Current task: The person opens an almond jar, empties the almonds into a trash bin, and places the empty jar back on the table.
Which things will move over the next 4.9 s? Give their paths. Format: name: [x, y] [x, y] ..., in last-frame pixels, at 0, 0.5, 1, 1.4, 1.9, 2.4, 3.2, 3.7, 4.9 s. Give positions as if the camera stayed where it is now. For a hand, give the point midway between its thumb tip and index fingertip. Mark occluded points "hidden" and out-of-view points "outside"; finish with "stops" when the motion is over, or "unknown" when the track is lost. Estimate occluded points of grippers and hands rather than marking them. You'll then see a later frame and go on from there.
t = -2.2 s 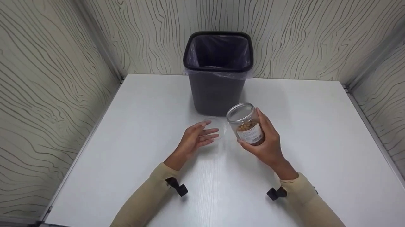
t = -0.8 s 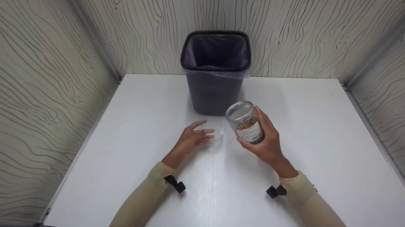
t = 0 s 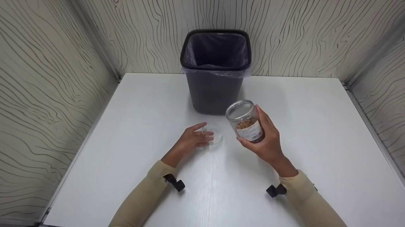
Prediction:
left hand: [213, 135] [213, 138] [211, 137] [211, 135] [210, 134] [209, 132] [186, 103] [175, 77] [188, 50]

